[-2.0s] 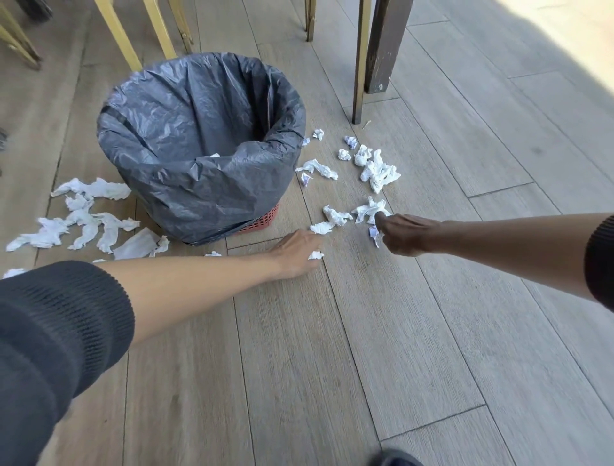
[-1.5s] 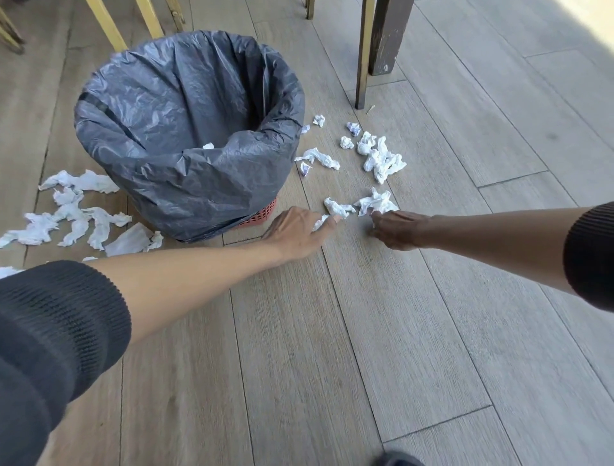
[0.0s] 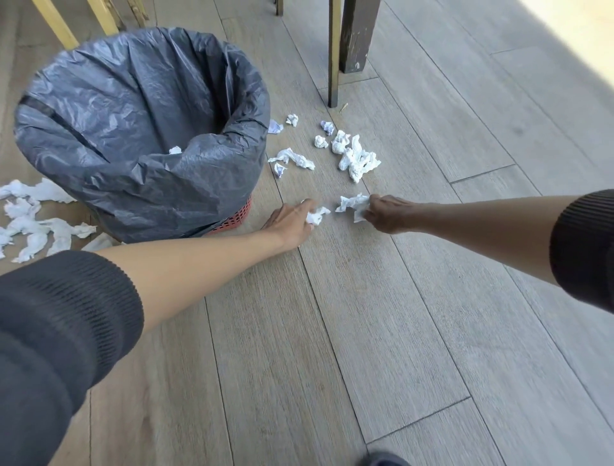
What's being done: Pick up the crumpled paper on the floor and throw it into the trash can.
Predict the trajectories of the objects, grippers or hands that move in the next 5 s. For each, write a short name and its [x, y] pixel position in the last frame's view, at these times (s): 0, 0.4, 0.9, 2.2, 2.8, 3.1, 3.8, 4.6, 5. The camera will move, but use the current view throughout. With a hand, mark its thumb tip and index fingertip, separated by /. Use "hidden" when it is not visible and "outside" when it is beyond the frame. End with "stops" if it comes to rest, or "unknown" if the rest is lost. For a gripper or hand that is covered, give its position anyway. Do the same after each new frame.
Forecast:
twisted white tissue wad: [317, 216] [293, 230] [281, 242] [69, 99] hidden hidden hidden hidden hidden
ragged white tissue: [354, 205] [369, 219] [344, 201] [127, 91] hidden hidden hidden hidden hidden
left hand: [310, 225]/[313, 211] [301, 233]/[288, 231] [288, 244]/[283, 233] [94, 107]/[69, 85] [94, 49]/[100, 56] [166, 57]/[184, 62] [316, 207]/[307, 191] [300, 203]/[290, 195] [308, 190]/[285, 177]
right hand: [361, 211]/[371, 214] [389, 214]/[391, 220] [359, 182]/[337, 196] [133, 81]/[149, 99] [145, 36]/[162, 82] [224, 67]/[232, 104] [379, 177]/[388, 180] [344, 168]/[325, 163] [318, 186]/[303, 166]

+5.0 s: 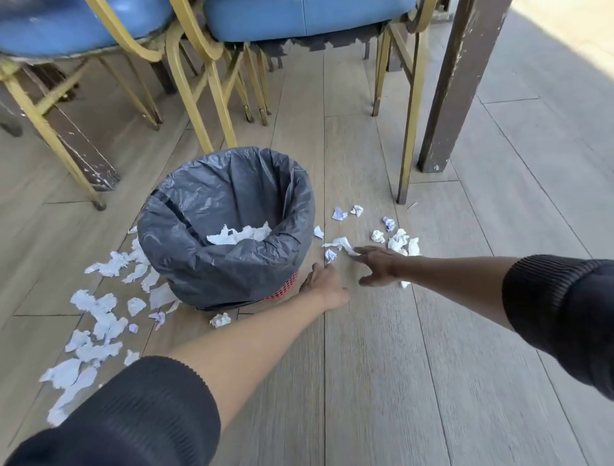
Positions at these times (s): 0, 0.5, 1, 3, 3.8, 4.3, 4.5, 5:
long twisted white tissue: [341, 244] [376, 274] hidden hidden hidden hidden hidden [450, 248]
purple-white paper ball: [330, 256] [341, 265] [329, 271] hidden hidden hidden hidden hidden
left hand: [344, 287]/[329, 267] [340, 271]/[338, 264] [332, 260]/[327, 270] [330, 267]/[331, 269] [344, 219]/[343, 215] [363, 218]/[359, 232] [374, 223]/[365, 225] [388, 247]/[376, 243]
right hand: [360, 282]/[353, 257] [383, 258]/[390, 250] [337, 243]/[340, 237] [334, 242]/[335, 246] [438, 209]/[446, 227] [393, 215]/[402, 218] [385, 219]/[391, 221] [434, 216]/[434, 223]

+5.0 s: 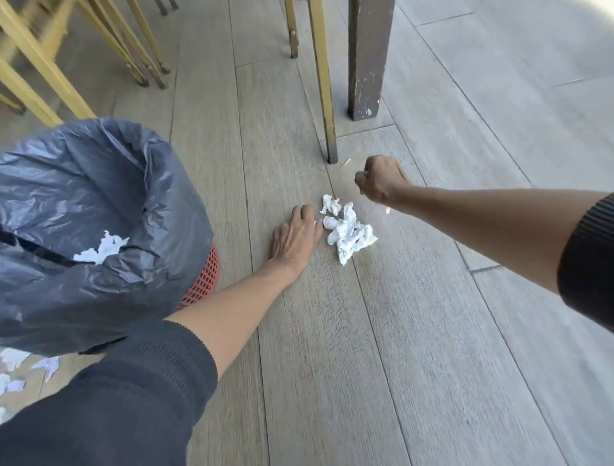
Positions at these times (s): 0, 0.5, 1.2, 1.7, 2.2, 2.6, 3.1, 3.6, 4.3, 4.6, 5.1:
long twisted white tissue: [388, 209] [376, 202] [161, 143] [73, 160] hidden hidden hidden hidden hidden hidden hidden
large crumpled white tissue: [355, 240] [355, 240] [355, 240] [355, 240] [355, 240] [355, 240] [355, 240] [346, 255] [300, 233] hidden hidden
left hand: [319, 220]/[307, 218] [320, 236]/[311, 262] [21, 151]/outside outside outside/[20, 134] [275, 197]/[276, 199] [336, 248]/[343, 237] [340, 255]/[323, 251] [294, 248]/[296, 235] [334, 219]/[313, 220] [330, 238]/[320, 226]
right hand: [365, 174]/[367, 182] [332, 147]/[344, 175] [38, 73]/[77, 101] [15, 20]/[29, 123] [102, 1]/[104, 110] [323, 133]/[324, 180] [408, 222]/[403, 231] [401, 238]/[397, 239] [361, 267]/[355, 263] [392, 253]/[385, 249] [370, 229]/[402, 234]

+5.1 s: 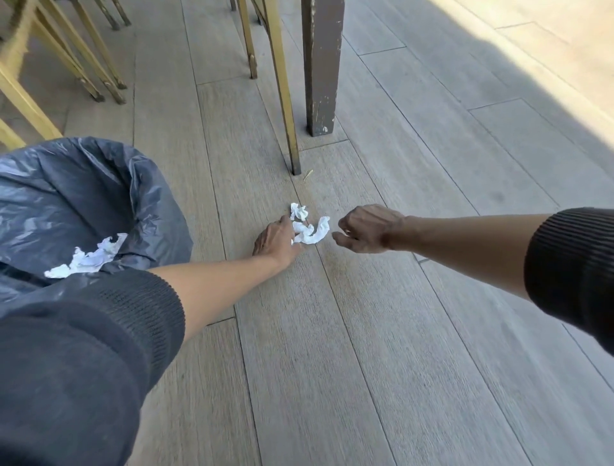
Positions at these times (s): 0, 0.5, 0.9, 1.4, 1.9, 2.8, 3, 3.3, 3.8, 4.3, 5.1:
crumpled white paper wad: [298, 211] [298, 211] [298, 211] [298, 211] [298, 211] [282, 235] [282, 227] [294, 207] [184, 168] hidden hidden
curled white tissue: [316, 232] [294, 245] [265, 241] [257, 270] [282, 219] hidden hidden hidden [146, 155] outside hidden
left hand: [299, 242]/[289, 232] [286, 249]/[278, 252] [269, 247]/[260, 253] [261, 238]/[248, 256] [277, 226]/[283, 208] [284, 235]/[275, 235] [281, 226]/[273, 222] [283, 196]/[272, 216] [166, 149]/[150, 181] [6, 231]/outside outside
right hand: [334, 231]/[360, 234] [322, 261]/[316, 231] [304, 235]/[299, 208] [299, 233]/[306, 227] [343, 223]/[349, 219] [285, 234]/[283, 225] [288, 226]/[292, 220] [305, 196]/[331, 202] [191, 150]/[222, 169] [9, 181]/[36, 187] outside

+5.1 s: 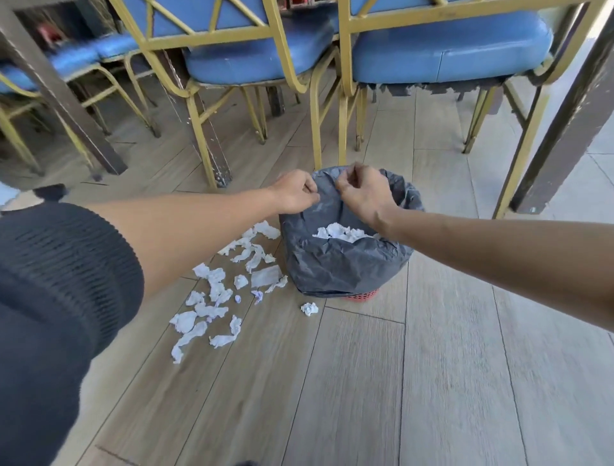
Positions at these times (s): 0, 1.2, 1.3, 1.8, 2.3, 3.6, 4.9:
long white tissue strip: [188, 340] [188, 340] [188, 340] [188, 340] [188, 340] [187, 341] [160, 343]
left hand: [320, 197]/[317, 196] [191, 302]/[187, 296] [198, 299]/[195, 296] [225, 307]/[234, 309] [215, 337]/[241, 321] [171, 321]/[182, 328] [163, 322]/[148, 319]
right hand: [344, 179]/[343, 187] [292, 313]/[292, 296] [287, 309]/[292, 293] [296, 314]/[304, 298] [306, 318]/[310, 301] [245, 318]/[249, 323] [218, 315]/[223, 312]

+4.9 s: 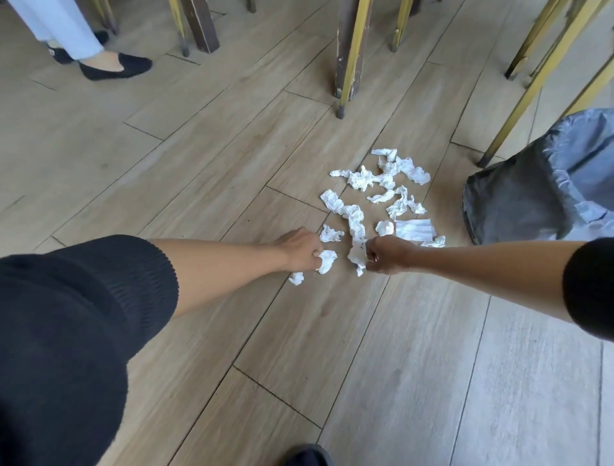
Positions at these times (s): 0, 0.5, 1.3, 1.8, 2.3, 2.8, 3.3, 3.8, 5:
long white tissue strip: [297, 278] [301, 272] [304, 264] [314, 262] [310, 265] hidden hidden hidden hidden
wide white tissue wad: [326, 260] [327, 259] [320, 243] [327, 245] [334, 247] [438, 156] [590, 136] hidden hidden
wrinkled white tissue: [359, 256] [425, 277] [370, 245] [404, 226] [454, 199] [534, 155] outside hidden hidden
left hand: [313, 259]/[306, 254] [329, 262]/[320, 247] [315, 249]/[310, 245] [331, 245]/[336, 228] [331, 252]/[322, 250] [451, 167]/[423, 160] outside/[573, 99] outside [352, 272]/[384, 275]
right hand: [370, 265]/[376, 263] [412, 264]/[422, 265] [371, 249]/[373, 239] [403, 245]/[412, 254] [401, 245]/[404, 246] [493, 157]/[492, 163] outside outside [433, 254]/[418, 239]

